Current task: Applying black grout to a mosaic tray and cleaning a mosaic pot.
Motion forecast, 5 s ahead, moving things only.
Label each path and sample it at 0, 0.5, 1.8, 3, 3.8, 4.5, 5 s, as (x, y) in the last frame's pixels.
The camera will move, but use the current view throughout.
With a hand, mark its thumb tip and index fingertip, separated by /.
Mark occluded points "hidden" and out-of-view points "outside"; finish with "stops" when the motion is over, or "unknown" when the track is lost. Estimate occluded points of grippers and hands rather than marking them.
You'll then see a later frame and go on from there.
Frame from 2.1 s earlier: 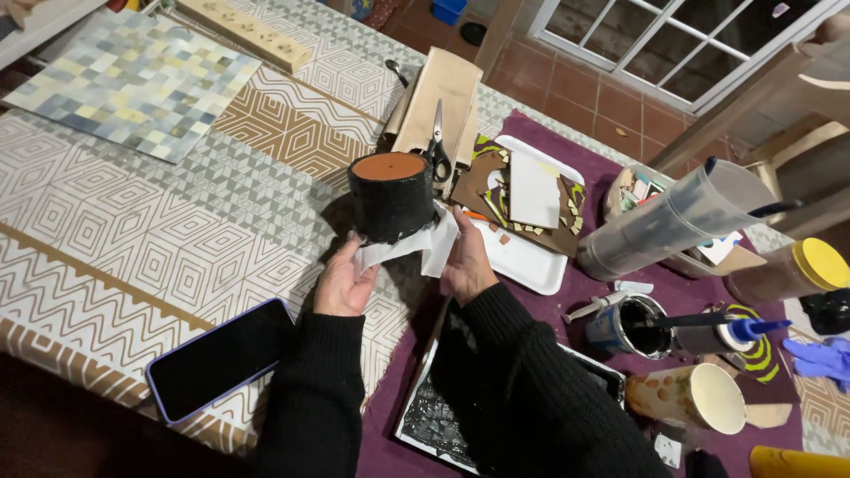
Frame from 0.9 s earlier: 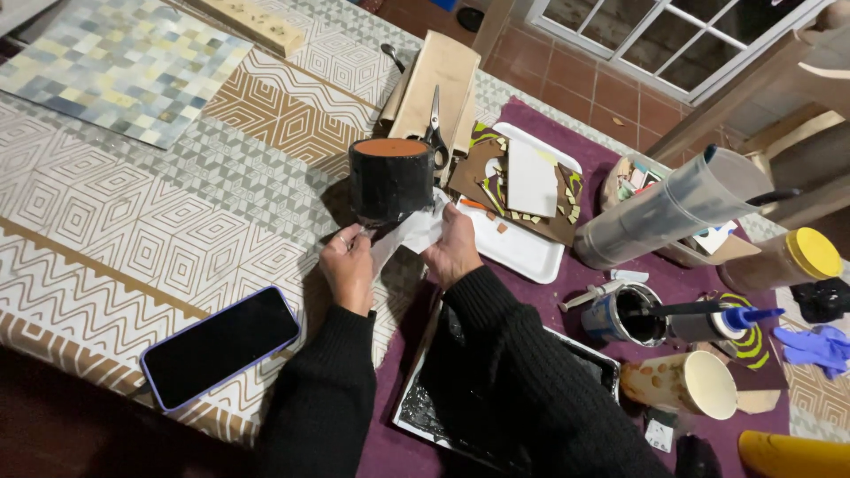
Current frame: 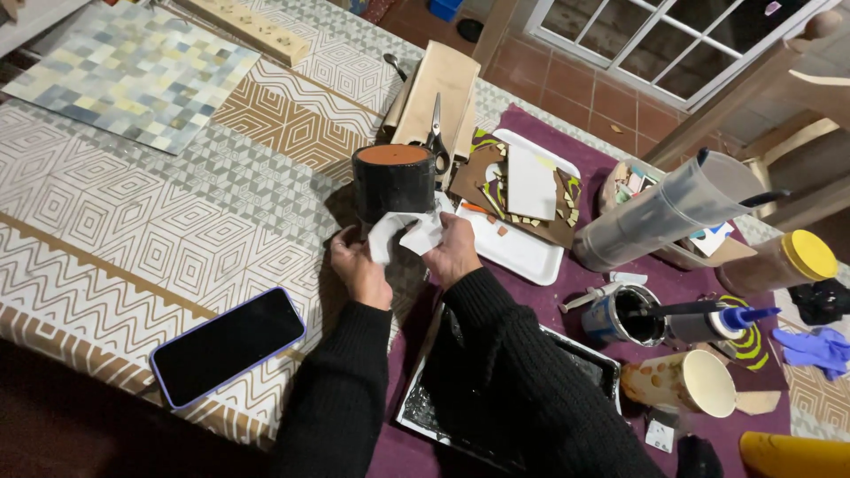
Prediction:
black grout-covered terracotta pot: (394, 182) (396, 183) (393, 184) (394, 186) (393, 189) (392, 186) (376, 191)
torn white paper: (410, 231) (416, 232) (420, 239) (440, 243) (428, 257) (434, 252) (416, 272)
left hand: (370, 235)/(357, 226) (376, 262)/(350, 236) (320, 228)/(376, 220) (301, 228)/(360, 239) (300, 218)/(348, 191) (302, 209)/(359, 173) (286, 209)/(345, 162)
right hand: (444, 209)/(429, 212) (444, 209)/(430, 213) (437, 211)/(430, 220) (465, 241)/(479, 202) (450, 260)/(456, 263) (461, 251)/(452, 244) (421, 288)/(429, 250)

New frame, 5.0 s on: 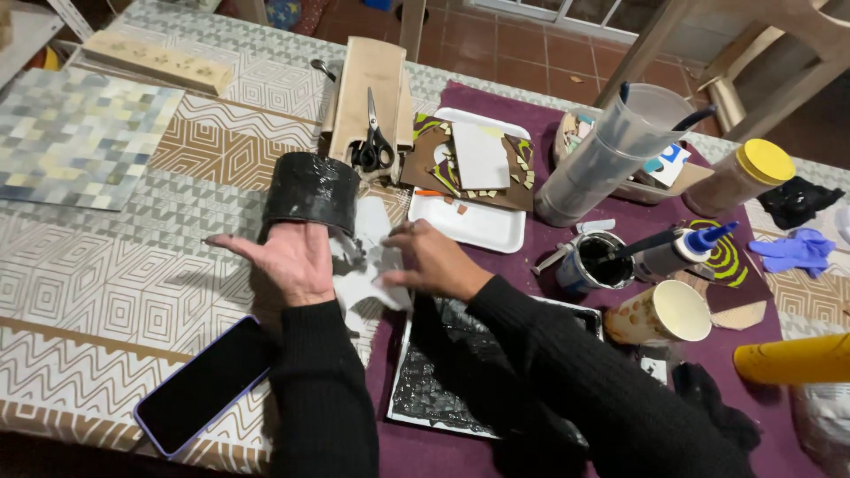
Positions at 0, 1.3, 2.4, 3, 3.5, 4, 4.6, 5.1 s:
black grout-covered terracotta pot: (312, 195) (468, 180) (556, 218) (560, 210) (561, 221) (546, 248) (569, 257) (552, 260)
torn white paper: (367, 266) hidden hidden (329, 238) stops
small grout-stained scraper card: (653, 366) (653, 366) (653, 366) (651, 355) (663, 366) (701, 342) (643, 249) (590, 256)
left hand: (221, 233)/(276, 174) (317, 97)/(484, 105) (533, 206)/(565, 179) (454, 189)/(567, 183) (454, 178)/(577, 181) (431, 234)/(556, 213) (491, 296)/(569, 241) (488, 308)/(556, 267)
right hand: (383, 280)/(387, 241) (547, 329)/(550, 288) (688, 383)/(697, 384) (647, 365)/(670, 371) (671, 386)/(680, 386) (728, 379)/(762, 356) (654, 270)/(659, 260) (594, 275)/(592, 271)

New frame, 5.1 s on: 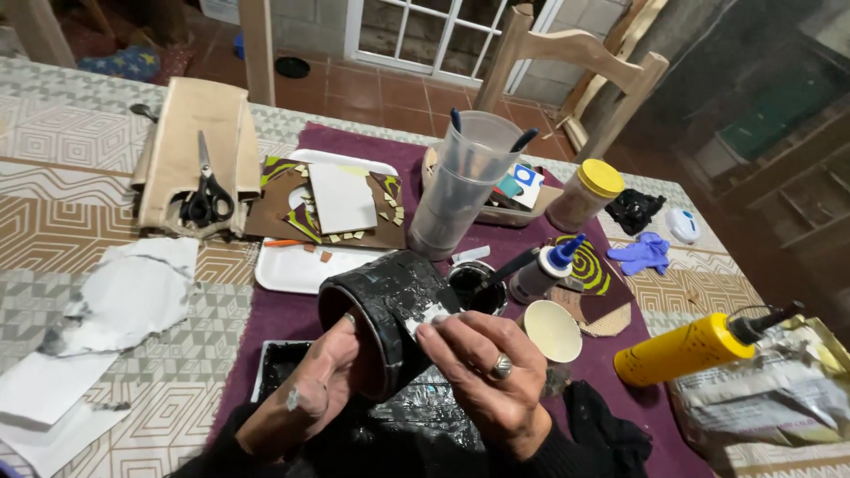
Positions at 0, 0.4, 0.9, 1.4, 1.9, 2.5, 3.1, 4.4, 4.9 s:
black grout-covered terracotta pot: (385, 319) (364, 311) (359, 305) (377, 314) (388, 327) (385, 327) (381, 317) (384, 324) (364, 317)
small grout-stained scraper card: (420, 311) (392, 341) (381, 353) (447, 300) (427, 322) (444, 302) (453, 308) (406, 337) (374, 361)
left hand: (289, 401)/(405, 321) (253, 373)/(392, 285) (212, 333)/(365, 268) (271, 368)/(396, 290) (311, 382)/(402, 298) (346, 378)/(393, 306) (343, 366)/(389, 292) (320, 361)/(398, 296) (214, 308)/(369, 265)
right hand: (431, 330)/(420, 328) (405, 365)/(392, 361) (383, 381)/(397, 392) (463, 327)/(455, 319) (446, 356)/(431, 338) (464, 329)/(450, 311) (463, 335)/(455, 322) (422, 356)/(410, 349) (384, 390)/(377, 389)

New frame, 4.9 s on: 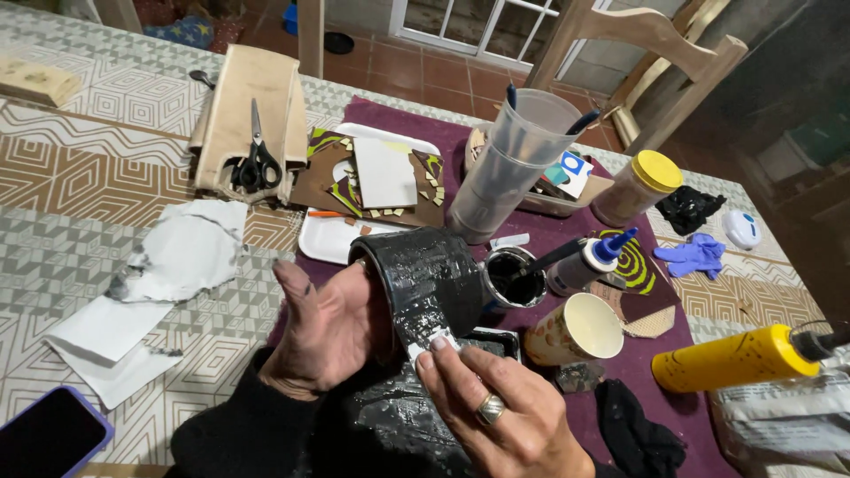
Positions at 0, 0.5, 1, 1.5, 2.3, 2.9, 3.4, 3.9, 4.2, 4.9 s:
black grout-covered terracotta pot: (418, 288) (420, 295) (419, 288) (432, 296) (443, 300) (421, 275) (437, 298) (418, 283) stops
small grout-stained scraper card: (425, 333) (469, 298) (430, 349) (437, 319) (491, 285) (466, 309) (475, 291) (426, 326) (426, 325) (523, 292)
left hand: (278, 264)/(425, 237) (298, 273)/(440, 247) (288, 264)/(431, 241) (318, 298)/(447, 256) (338, 325)/(449, 268) (288, 267)/(429, 236) (327, 314)/(454, 255) (275, 265)/(424, 235) (287, 243)/(416, 236) (366, 325)/(399, 258)
right hand: (434, 363)/(428, 361) (487, 325)/(477, 311) (442, 377)/(434, 372) (451, 358)/(440, 338) (509, 307)/(500, 295) (479, 339)/(472, 331) (494, 318)/(484, 301) (433, 362)/(423, 353) (433, 364)/(427, 353) (541, 322)/(543, 310)

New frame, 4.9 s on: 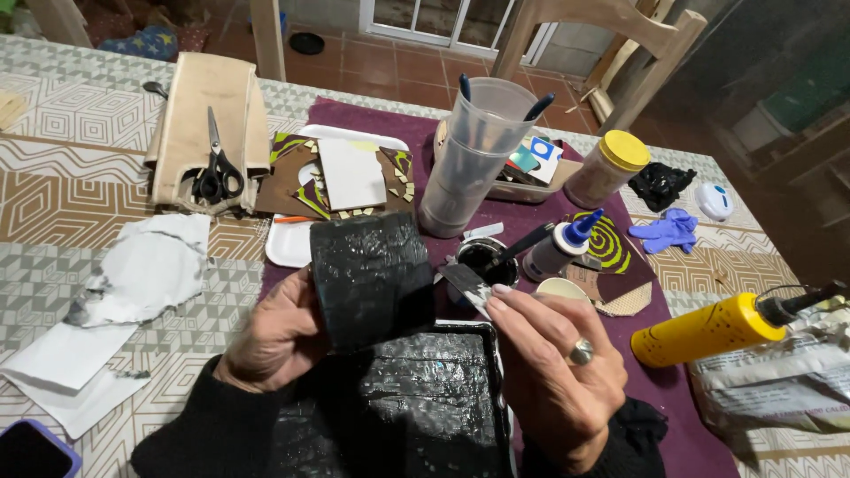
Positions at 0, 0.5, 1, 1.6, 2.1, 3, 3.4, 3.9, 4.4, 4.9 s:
black grout-covered terracotta pot: (372, 279) (391, 309) (418, 325) (395, 312) (394, 317) (374, 312) (371, 312) (404, 327) (384, 307) (375, 301)
small grout-stained scraper card: (469, 285) (466, 299) (475, 316) (411, 335) (413, 317) (379, 343) (427, 352) (465, 295) (434, 325) (410, 345)
left hand: (326, 332)/(353, 261) (375, 352)/(397, 293) (403, 360)/(414, 294) (385, 328)/(392, 281) (388, 329)/(400, 287) (358, 317)/(364, 301) (354, 309)/(366, 286) (403, 359)/(402, 290) (365, 334)/(365, 291) (352, 310)/(363, 283)
right hand: (490, 313)/(487, 302) (488, 329)/(488, 314) (498, 360)/(496, 329) (428, 368)/(415, 363) (434, 352)/(424, 336) (391, 371)/(385, 369) (454, 374)/(432, 369) (486, 314)/(479, 304) (449, 346)/(438, 344) (415, 369)/(428, 366)

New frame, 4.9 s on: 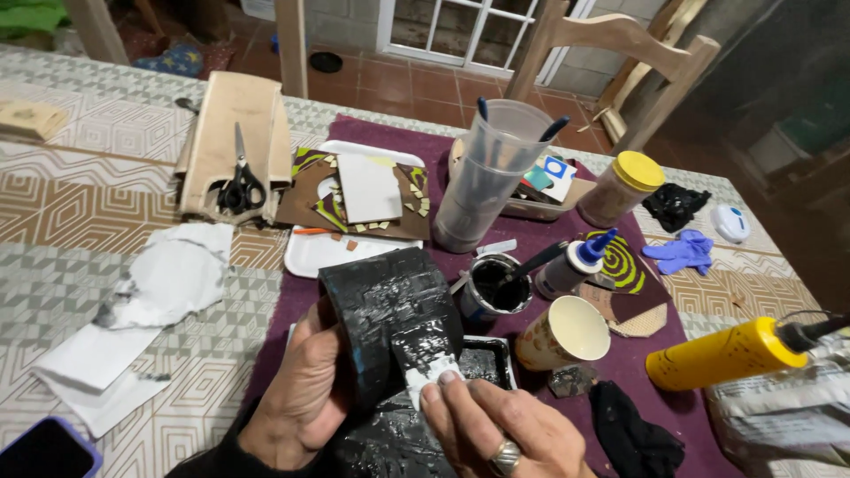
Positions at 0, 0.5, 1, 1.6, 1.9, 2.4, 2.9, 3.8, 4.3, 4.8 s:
black grout-covered terracotta pot: (392, 316) (391, 324) (372, 314) (399, 326) (392, 317) (391, 301) (374, 307) (391, 314) (400, 319) (404, 329)
small grout-stained scraper card: (426, 361) (399, 364) (408, 386) (411, 375) (445, 378) (556, 334) (530, 323) (445, 334) (442, 377) (417, 370)
left hand: (369, 324)/(380, 297) (373, 318)/(387, 297) (361, 309)/(378, 290) (383, 334)/(392, 303) (377, 320)/(387, 295) (366, 358)/(400, 304) (376, 340)/(379, 273) (397, 366)/(398, 310) (388, 363)/(385, 309) (403, 374)/(408, 306)
right hand: (431, 386)/(444, 384) (417, 388)/(405, 387) (419, 404)/(425, 403) (425, 398)/(413, 400) (461, 405)/(464, 397) (575, 408)/(571, 376) (537, 369)/(545, 352) (453, 357)/(448, 352) (460, 406)/(442, 396) (429, 402)/(431, 400)

